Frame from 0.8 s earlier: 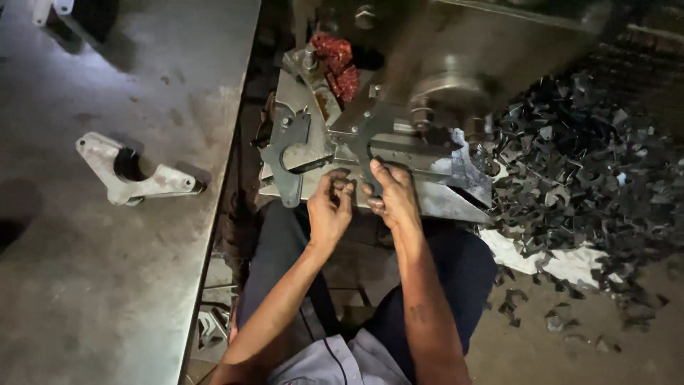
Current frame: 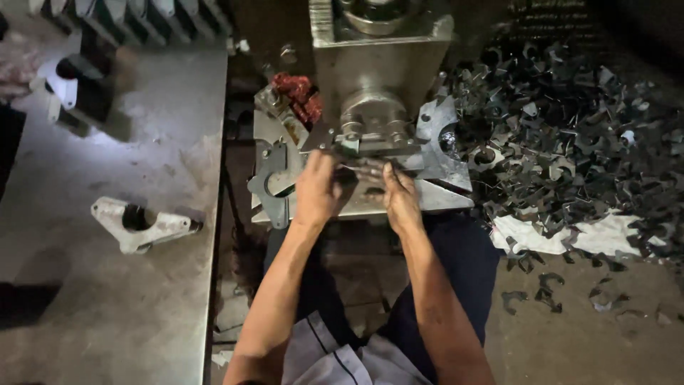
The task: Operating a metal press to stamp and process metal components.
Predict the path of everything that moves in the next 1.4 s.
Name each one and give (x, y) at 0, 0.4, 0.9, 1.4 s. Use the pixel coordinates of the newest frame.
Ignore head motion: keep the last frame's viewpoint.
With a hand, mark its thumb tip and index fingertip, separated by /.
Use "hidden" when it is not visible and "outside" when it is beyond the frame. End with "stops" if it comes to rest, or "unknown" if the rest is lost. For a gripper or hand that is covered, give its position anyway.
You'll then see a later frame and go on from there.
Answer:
dark flat metal bracket plate: (351, 171) (351, 175) (333, 191) (245, 178)
left hand: (337, 180)/(338, 165) (336, 194)/(340, 184) (340, 209)/(342, 202) (259, 203)/(238, 207)
right hand: (389, 164)/(369, 163) (354, 197)/(349, 194) (360, 194)/(346, 187) (362, 185)/(380, 153)

